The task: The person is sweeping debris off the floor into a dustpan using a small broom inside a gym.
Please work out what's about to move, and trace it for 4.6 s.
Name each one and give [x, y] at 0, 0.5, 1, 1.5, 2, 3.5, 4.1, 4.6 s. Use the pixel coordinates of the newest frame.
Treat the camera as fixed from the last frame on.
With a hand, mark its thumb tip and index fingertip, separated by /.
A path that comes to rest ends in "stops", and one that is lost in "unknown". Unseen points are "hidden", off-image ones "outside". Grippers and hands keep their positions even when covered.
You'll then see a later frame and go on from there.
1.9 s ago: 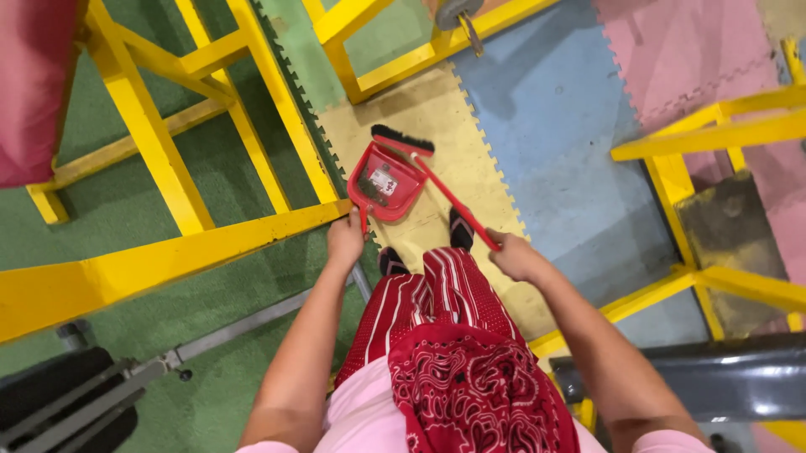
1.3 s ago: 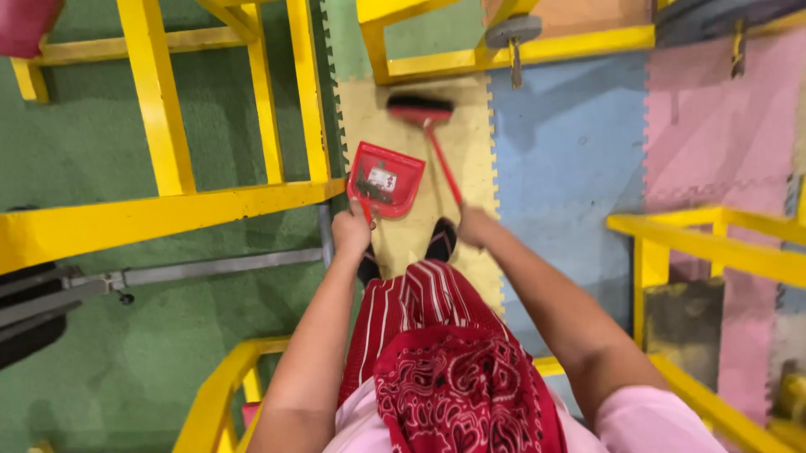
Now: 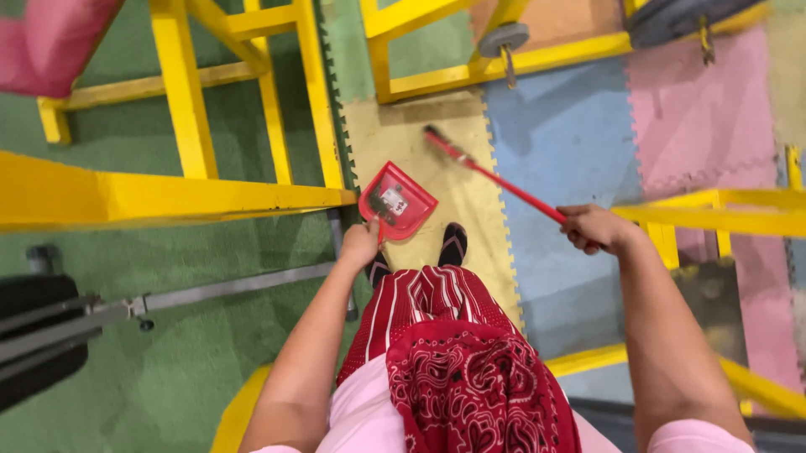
red long-handled dustpan: [395, 203] [393, 216] [461, 198] [596, 173] [711, 143] outside outside outside
small red broom with black bristles: [486, 174] [413, 218] [526, 202] [697, 192] [794, 177] outside outside outside
left hand: [375, 216]/[380, 239] [374, 209]/[377, 236] [427, 202]/[422, 226] [570, 162]/[552, 187] [682, 126]/[652, 151] outside outside outside
right hand: [564, 233]/[553, 215] [441, 285]/[438, 265] [551, 259]/[549, 268] [708, 240]/[705, 250] [787, 238]/[779, 247] outside outside outside

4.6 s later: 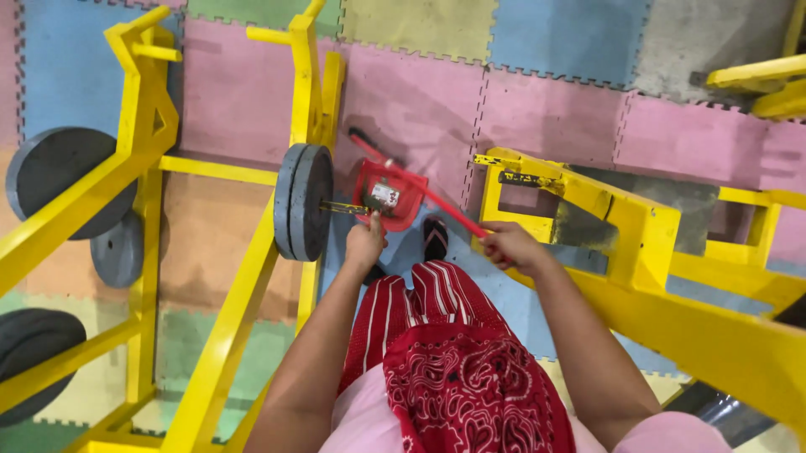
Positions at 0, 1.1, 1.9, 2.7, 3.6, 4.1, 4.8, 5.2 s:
red long-handled dustpan: [388, 196] [366, 172] [356, 117] [351, 142] [354, 130] [412, 68] outside outside
small red broom with black bristles: [411, 181] [412, 116] [414, 26] [439, 55] [430, 104] [526, 51] [596, 53] [570, 0]
left hand: [378, 213]/[382, 240] [349, 196]/[364, 218] [340, 158]/[359, 180] [342, 156]/[354, 185] [342, 142]/[349, 170] [390, 83]/[397, 111] outside/[415, 35] outside
right hand: [483, 243]/[473, 225] [452, 202]/[448, 196] [449, 89]/[450, 89] [476, 124]/[469, 122] [470, 132]/[471, 137] [563, 74]/[569, 80] [635, 73]/[640, 79] [567, 27]/[569, 31]

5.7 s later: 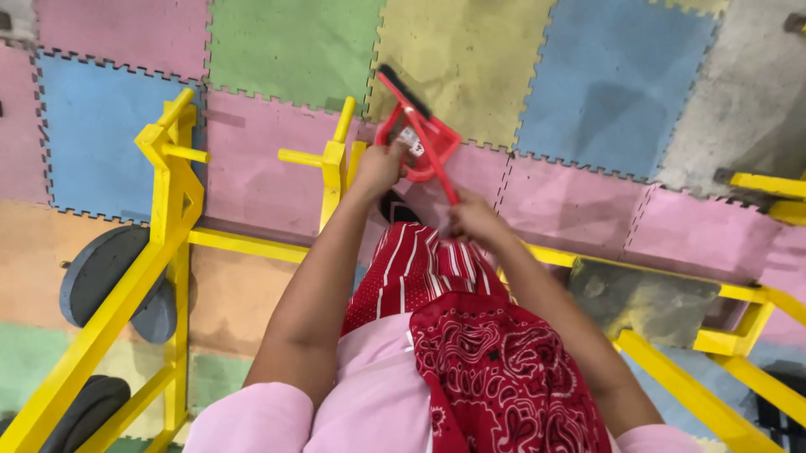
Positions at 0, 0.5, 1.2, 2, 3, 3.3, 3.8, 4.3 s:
red long-handled dustpan: [417, 143] [366, 52] outside [287, 3] outside outside outside outside
small red broom with black bristles: [418, 128] [405, 7] outside outside outside outside outside outside
left hand: [402, 140]/[402, 167] [337, 96]/[352, 118] [321, 28]/[345, 41] [305, 15]/[342, 37] outside outside outside outside
right hand: [454, 213]/[448, 202] [483, 85]/[467, 66] outside outside outside outside outside outside

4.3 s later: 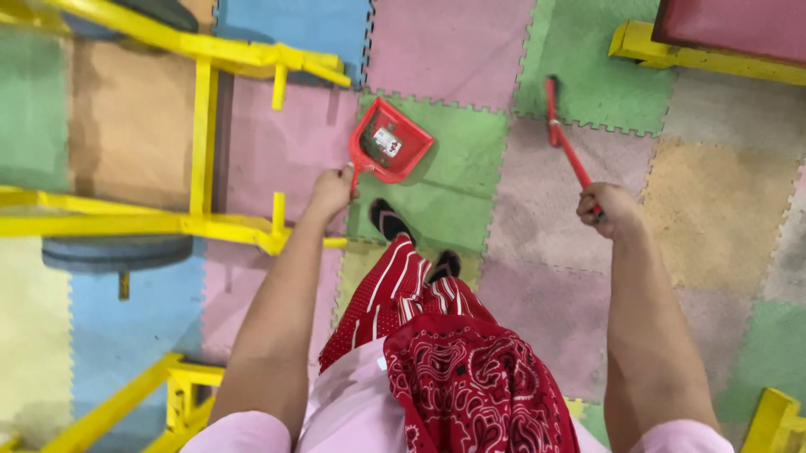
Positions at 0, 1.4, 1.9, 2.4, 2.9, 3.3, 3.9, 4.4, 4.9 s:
red long-handled dustpan: [389, 142] [430, 26] [457, 2] outside outside outside outside outside outside
small red broom with black bristles: [563, 141] outside outside outside outside outside outside outside outside
left hand: [351, 162]/[353, 188] [385, 49]/[386, 83] [426, 29]/[428, 60] [411, 5]/[416, 41] outside/[397, 3] outside outside outside outside
right hand: [582, 190]/[587, 190] [610, 55]/[617, 53] [563, 67]/[566, 69] outside outside outside outside outside outside

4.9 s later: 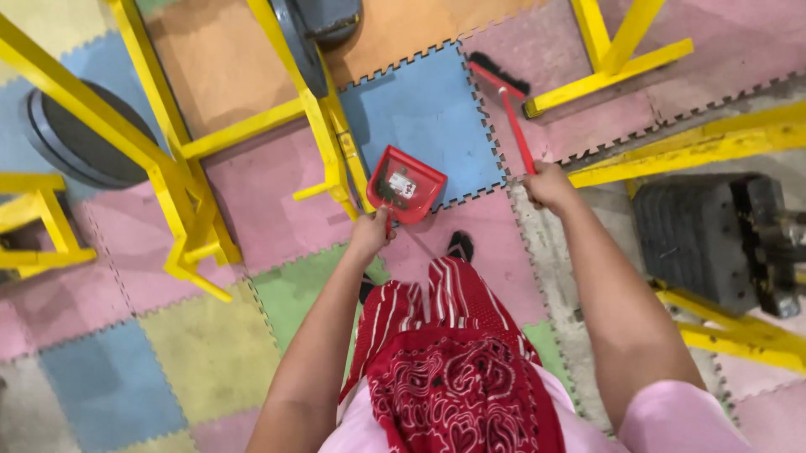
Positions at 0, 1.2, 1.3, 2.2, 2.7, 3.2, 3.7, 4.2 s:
red long-handled dustpan: [404, 186] [412, 174] [409, 177] [411, 111] [443, 26] [455, 12] outside outside
small red broom with black bristles: [511, 115] [464, 128] [441, 157] [478, 76] outside [496, 5] outside outside
left hand: [383, 207]/[393, 222] [399, 175]/[405, 198] [396, 176]/[397, 195] [380, 124]/[384, 152] [427, 49]/[429, 84] [436, 14]/[437, 49] outside outside
right hand: [526, 181]/[521, 176] [485, 219]/[490, 199] [481, 242]/[480, 229] [520, 150]/[512, 139] [609, 22]/[606, 24] [543, 73]/[527, 61] outside [457, 22]/[451, 17]

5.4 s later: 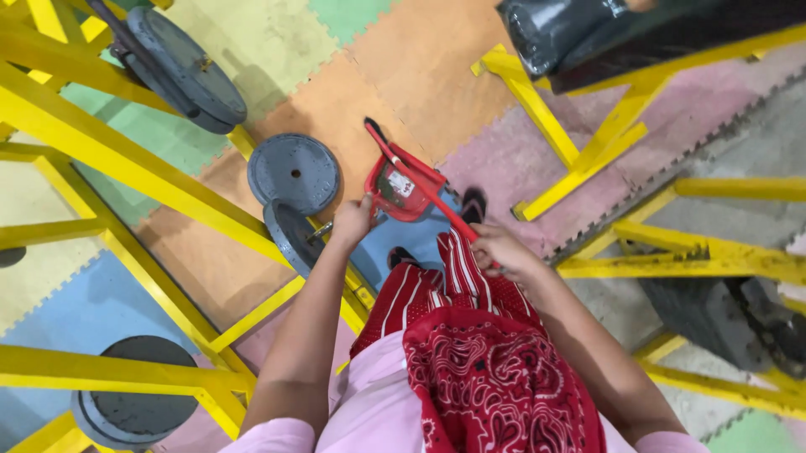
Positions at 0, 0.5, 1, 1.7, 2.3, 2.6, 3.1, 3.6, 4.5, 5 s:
red long-handled dustpan: [403, 187] [390, 106] [376, 77] [356, 94] [335, 90] [305, 36] outside outside outside outside
small red broom with black bristles: [416, 180] [461, 5] [427, 18] [462, 24] [342, 69] outside outside outside outside outside
left hand: [370, 193]/[372, 216] [353, 151]/[362, 176] [363, 112]/[371, 137] [347, 108]/[342, 124] [302, 78]/[315, 108] [276, 50]/[287, 84] outside outside outside outside
right hand: [473, 248]/[461, 227] [503, 69]/[500, 73] [452, 109]/[448, 113] [494, 101]/[488, 98] [414, 120]/[406, 110] [418, 40]/[412, 33] outside outside outside outside

